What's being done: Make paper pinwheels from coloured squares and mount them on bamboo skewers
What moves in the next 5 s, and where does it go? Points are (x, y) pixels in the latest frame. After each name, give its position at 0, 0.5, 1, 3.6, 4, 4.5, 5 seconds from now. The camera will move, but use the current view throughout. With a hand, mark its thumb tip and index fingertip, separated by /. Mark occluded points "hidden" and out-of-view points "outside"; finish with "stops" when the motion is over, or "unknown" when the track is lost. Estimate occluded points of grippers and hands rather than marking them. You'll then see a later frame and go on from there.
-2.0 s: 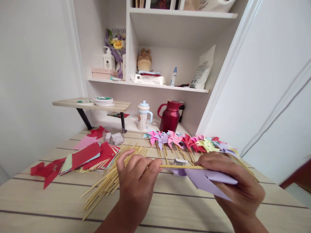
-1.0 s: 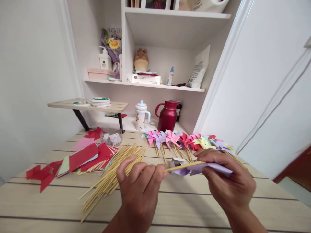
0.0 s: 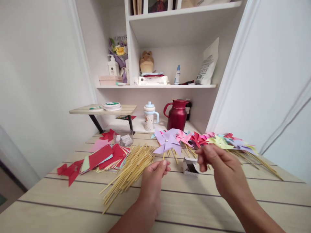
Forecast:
purple paper pinwheel on a bamboo skewer: (167, 142) (159, 139) (156, 138) (208, 141) stops
left hand: (168, 159)/(170, 164) (162, 155)/(165, 161) (160, 154)/(163, 158) (178, 169)/(180, 177) (177, 170)/(180, 180) (169, 167)/(174, 170) (106, 165)/(116, 155)
right hand: (204, 148)/(196, 154) (162, 175)/(163, 173) (157, 184)/(161, 180) unknown

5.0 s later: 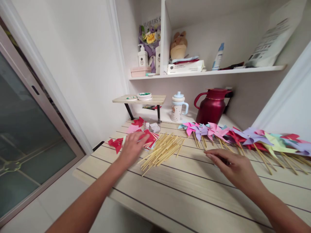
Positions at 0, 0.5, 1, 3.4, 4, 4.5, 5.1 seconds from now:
red paper square with diagonal slits: (139, 137) (139, 137) (141, 136) (151, 136) (153, 138) (154, 138) (151, 121)
left hand: (141, 143)/(149, 136) (129, 149)/(133, 135) (131, 136)/(132, 139) (143, 132)/(146, 132) (150, 146)/(154, 135) (148, 143)/(149, 141) (145, 124)/(146, 126)
right hand: (209, 156)/(206, 155) (209, 158)/(205, 156) (208, 158)/(202, 157) (209, 157)/(205, 159) (209, 159)/(205, 160) (208, 159)/(204, 162) (204, 158)/(202, 163)

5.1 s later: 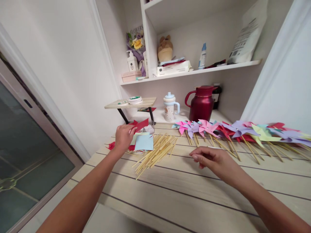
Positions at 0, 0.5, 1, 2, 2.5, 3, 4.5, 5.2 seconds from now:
red paper square with diagonal slits: (141, 125) (185, 129) (207, 135) (207, 142) (205, 141) (205, 141) (197, 149) (192, 144)
left hand: (136, 128)/(138, 130) (182, 134)/(184, 136) (199, 151)/(209, 148) (177, 136)/(187, 140) (180, 137)/(192, 140) (185, 139)/(191, 139) (192, 143)/(198, 142) (189, 140)/(193, 141)
right hand: (193, 156)/(192, 161) (212, 135)/(200, 134) (210, 139)/(208, 138) (210, 138)/(208, 140) (210, 137)/(207, 137) (209, 137)/(205, 137) (200, 144)/(198, 141) (202, 144)/(210, 130)

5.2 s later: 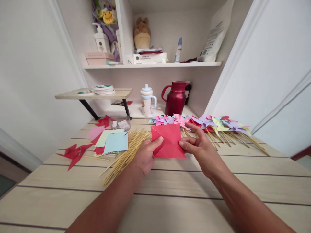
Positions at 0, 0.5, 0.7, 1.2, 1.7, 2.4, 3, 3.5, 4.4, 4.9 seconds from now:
red paper square with diagonal slits: (168, 141) (166, 141) (165, 142) (164, 141) (165, 141) (170, 141) (171, 140) (171, 140) (180, 154) (182, 145)
left hand: (165, 137)/(169, 137) (162, 135)/(165, 136) (160, 135)/(164, 136) (160, 135)/(162, 135) (162, 134)/(168, 135) (173, 146)/(175, 141) (174, 147)/(175, 142) (172, 147)/(172, 143) (166, 156)/(179, 142) (172, 152)/(174, 128)
right hand: (178, 140)/(184, 125) (176, 148)/(176, 131) (175, 149)/(176, 131) (174, 149)/(173, 137) (172, 148)/(172, 150) (173, 147)/(176, 152) (175, 145)/(179, 152) (175, 145)/(179, 150) (181, 146)/(178, 143) (176, 146)/(177, 142)

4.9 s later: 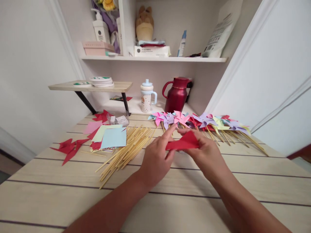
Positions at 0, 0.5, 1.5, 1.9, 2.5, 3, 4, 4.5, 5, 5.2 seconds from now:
red paper square with diagonal slits: (183, 142) (180, 137) (173, 141) (172, 141) (181, 139) (178, 140) (170, 142) (167, 140) stops
left hand: (173, 149)/(175, 125) (178, 141)/(172, 131) (171, 137)/(171, 140) (171, 137)/(170, 142) (152, 125)/(168, 133) (171, 134)/(174, 134) (167, 138)/(168, 138) (165, 137)/(167, 134) (165, 137)/(167, 136) (167, 138)/(168, 139)
right hand: (177, 143)/(177, 139) (179, 138)/(174, 134) (178, 137)/(173, 132) (177, 138)/(170, 135) (181, 135)/(179, 132) (177, 137)/(175, 133) (181, 137)/(186, 123) (178, 146)/(182, 129) (172, 149)/(172, 147) (171, 146)/(173, 151)

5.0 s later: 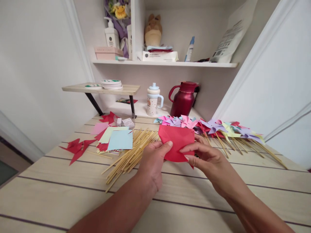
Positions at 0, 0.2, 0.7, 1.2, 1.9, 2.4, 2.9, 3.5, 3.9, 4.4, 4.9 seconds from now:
red paper square with diagonal slits: (177, 142) (179, 143) (180, 144) (179, 143) (182, 143) (184, 143) stops
left hand: (176, 141)/(176, 141) (177, 143)/(178, 144) (177, 142)/(179, 142) (176, 142)/(178, 140) (182, 145)/(182, 145) (185, 147)/(184, 148) (186, 147)/(185, 152) (186, 146)/(184, 152) (185, 145)/(185, 152) (187, 147)/(185, 152) (187, 148)/(186, 150)
right hand: (182, 155)/(182, 152) (182, 152)/(183, 157) (182, 155)/(180, 154) (182, 156)/(181, 158) (183, 152)/(190, 160) (184, 151)/(189, 157) (184, 152)/(189, 159) (183, 152)/(188, 158) (184, 152)/(190, 161) stops

